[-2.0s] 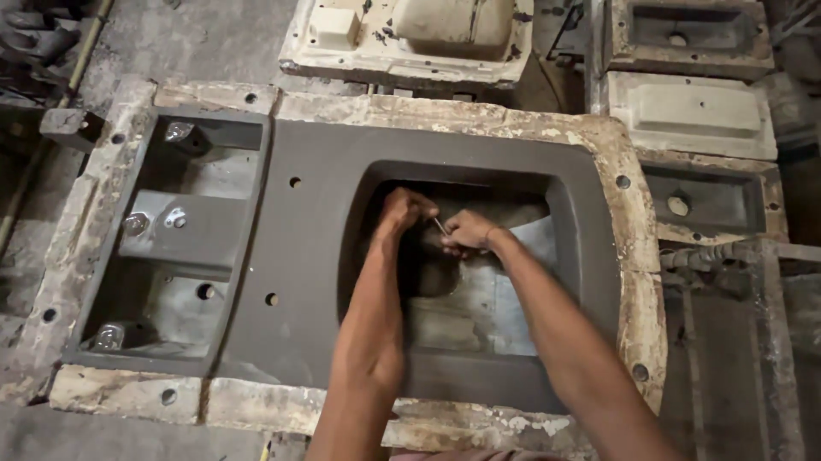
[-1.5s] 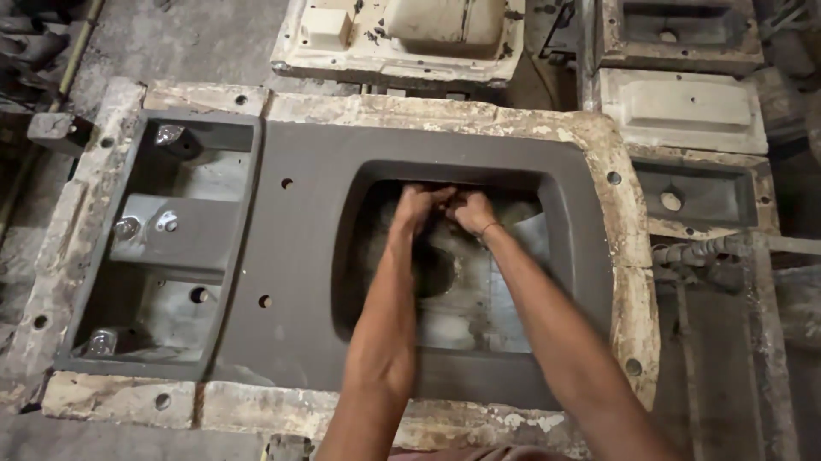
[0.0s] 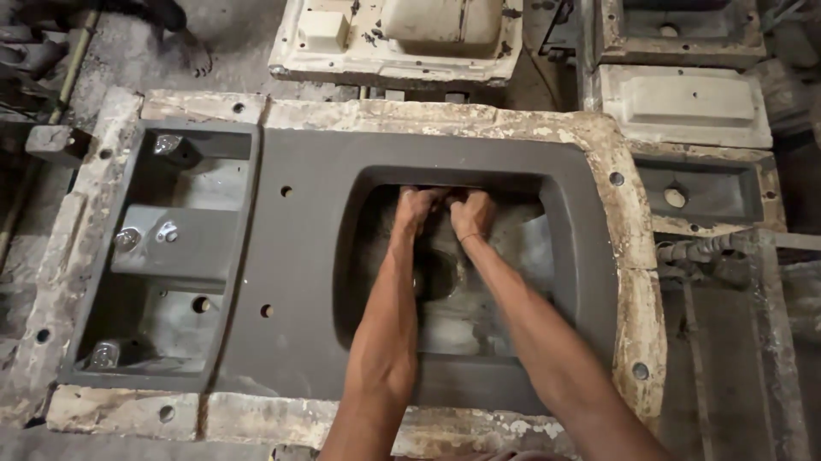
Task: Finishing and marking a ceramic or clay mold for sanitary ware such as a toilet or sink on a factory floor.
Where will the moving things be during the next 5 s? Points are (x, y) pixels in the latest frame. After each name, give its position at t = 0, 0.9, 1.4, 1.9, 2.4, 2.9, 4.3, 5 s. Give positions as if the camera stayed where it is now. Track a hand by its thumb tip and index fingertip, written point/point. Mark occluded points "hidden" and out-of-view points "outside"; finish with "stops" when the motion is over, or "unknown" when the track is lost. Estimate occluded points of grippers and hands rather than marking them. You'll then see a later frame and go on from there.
left hand: (446, 186)/(441, 189) (440, 200)/(444, 199) (462, 197)/(461, 187) (458, 199)/(456, 192) (459, 199)/(458, 194) (459, 197)/(454, 192) (474, 202)/(475, 200) (471, 199)/(469, 189)
right hand: (451, 198)/(459, 193) (473, 236)/(475, 241) (454, 210)/(464, 203) (455, 212)/(471, 212) (465, 206)/(470, 203) (472, 205)/(477, 204) (465, 216)/(473, 210) (474, 213)/(474, 212)

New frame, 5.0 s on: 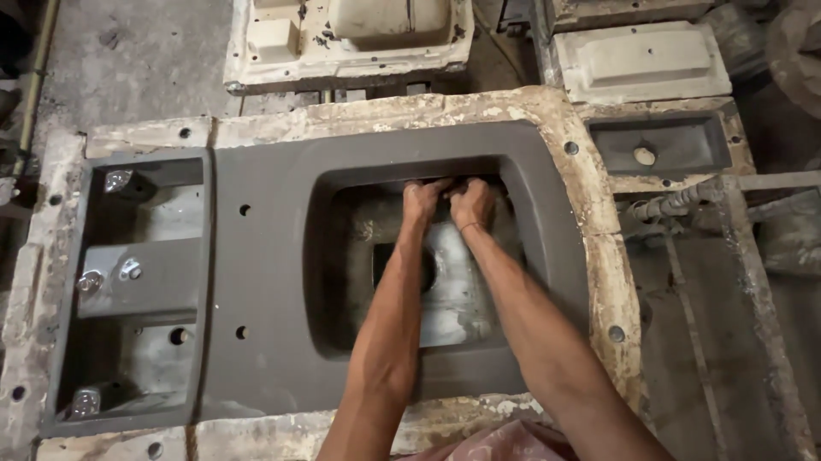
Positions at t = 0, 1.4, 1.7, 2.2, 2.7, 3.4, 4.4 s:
yellow-handled metal hole punch: hidden (455, 219) (471, 195) hidden hidden hidden hidden
left hand: (448, 179)/(445, 168) (449, 203)/(447, 205) (448, 193)/(454, 187) (471, 184)/(471, 179) (473, 185)/(471, 182) (466, 190)/(465, 193) (467, 211)/(467, 208)
right hand: (454, 192)/(454, 191) (462, 234)/(465, 240) (467, 213)/(470, 218) (469, 197)/(473, 192) (468, 199)/(480, 196) (471, 201)/(475, 197) (473, 231)/(481, 229)

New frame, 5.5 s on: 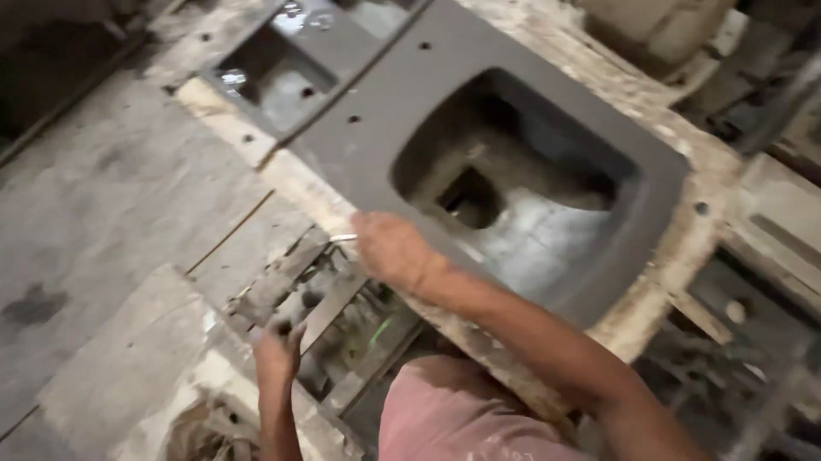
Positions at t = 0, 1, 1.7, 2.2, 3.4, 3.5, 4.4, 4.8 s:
yellow-handled metal hole punch: (344, 238) (616, 215) (546, 249) (564, 243) (493, 358) (465, 379) outside outside
red-tipped metal tube tool: hidden hidden hidden (613, 197) (548, 379) (521, 401) outside outside
left hand: (303, 326)/(287, 321) (637, 219)/(629, 214) (565, 243)/(556, 236) (594, 219)/(569, 209) (526, 346)/(529, 351) (501, 365)/(510, 371) outside outside
right hand: (360, 244)/(358, 230) (666, 256)/(657, 225) (654, 176)/(628, 172) (689, 171)/(660, 179) unknown

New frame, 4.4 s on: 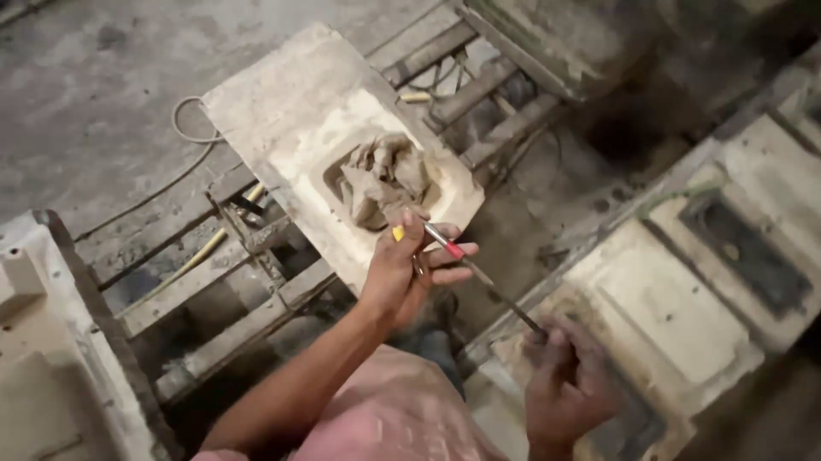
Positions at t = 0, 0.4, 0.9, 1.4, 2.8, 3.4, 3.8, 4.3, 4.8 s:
yellow-handled metal hole punch: (400, 236) (413, 241) (449, 192) (467, 151) outside outside outside outside outside
red-tipped metal tube tool: (443, 241) (459, 246) (494, 211) (509, 160) outside outside outside outside outside
thin dark trimming knife: (511, 305) (522, 273) (537, 232) (548, 199) (694, 46) outside outside outside outside
left hand: (406, 215)/(429, 224) (436, 224)/(446, 226) (489, 195)/(489, 200) (513, 163)/(516, 165) outside outside outside outside outside
right hand: (563, 329)/(560, 318) (522, 270)/(519, 251) (537, 254)/(540, 235) (569, 207)/(558, 191) (715, 49)/(695, 44) outside outside outside outside

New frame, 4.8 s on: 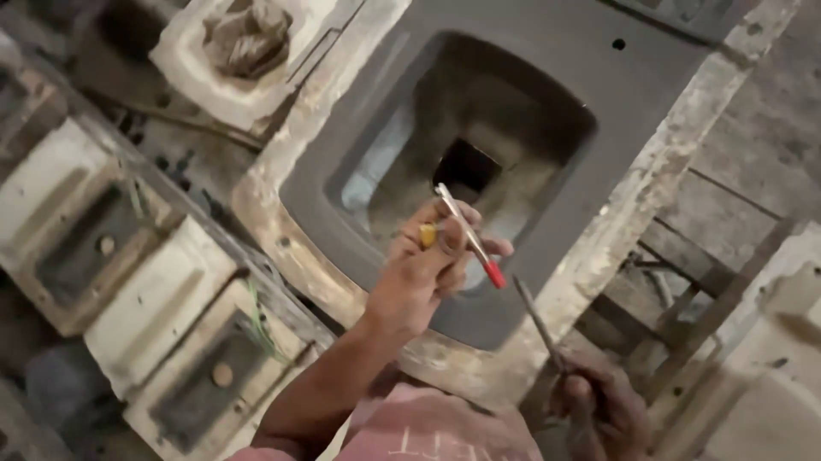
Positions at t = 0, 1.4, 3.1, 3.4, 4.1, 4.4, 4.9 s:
yellow-handled metal hole punch: (427, 236) (403, 304) (420, 329) (430, 322) (483, 269) (506, 246) (531, 209)
red-tipped metal tube tool: (471, 237) (435, 332) (437, 356) (442, 350) (474, 276) (390, 148) (356, 73)
left hand: (458, 227)/(476, 225) (420, 288)/(437, 280) (433, 316)/(452, 312) (443, 307)/(458, 306) (457, 259)/(483, 261) (396, 163)/(378, 156) (357, 91)/(339, 89)
right hand: (579, 374)/(570, 353) (624, 345)/(616, 343) (556, 381)/(552, 377) unknown

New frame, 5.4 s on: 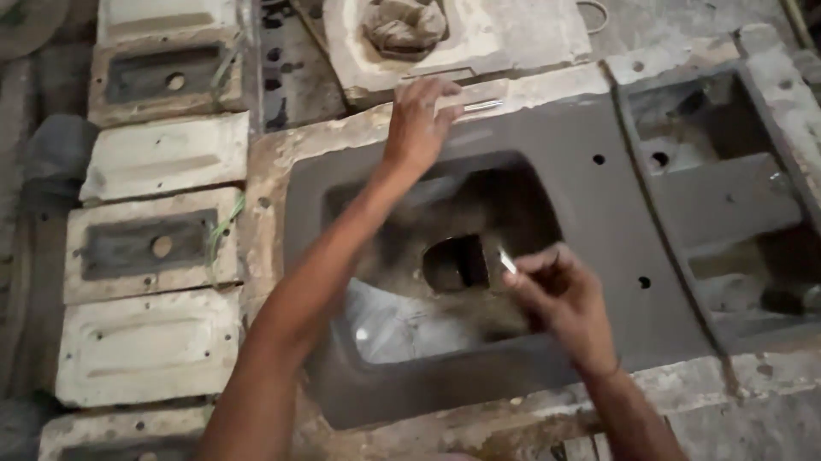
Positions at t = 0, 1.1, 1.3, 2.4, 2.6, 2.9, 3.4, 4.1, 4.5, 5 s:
red-tipped metal tube tool: (477, 106) (396, 134) stops
left hand: (459, 112)/(456, 93) (261, 225)/(259, 217) (263, 227)/(263, 219) (278, 222)/(277, 215) (285, 222)/(284, 216) (287, 224)/(285, 216) (289, 219)/(289, 213) (295, 219)/(293, 213) stops
right hand: (513, 276)/(521, 271) (335, 207)/(344, 194) (334, 202)/(339, 191) (354, 196)/(372, 180) (371, 198)/(376, 187) (373, 196)/(380, 182) (370, 192)/(385, 178) (361, 197)/(370, 189) (374, 193)/(376, 187) (359, 193)/(372, 177)

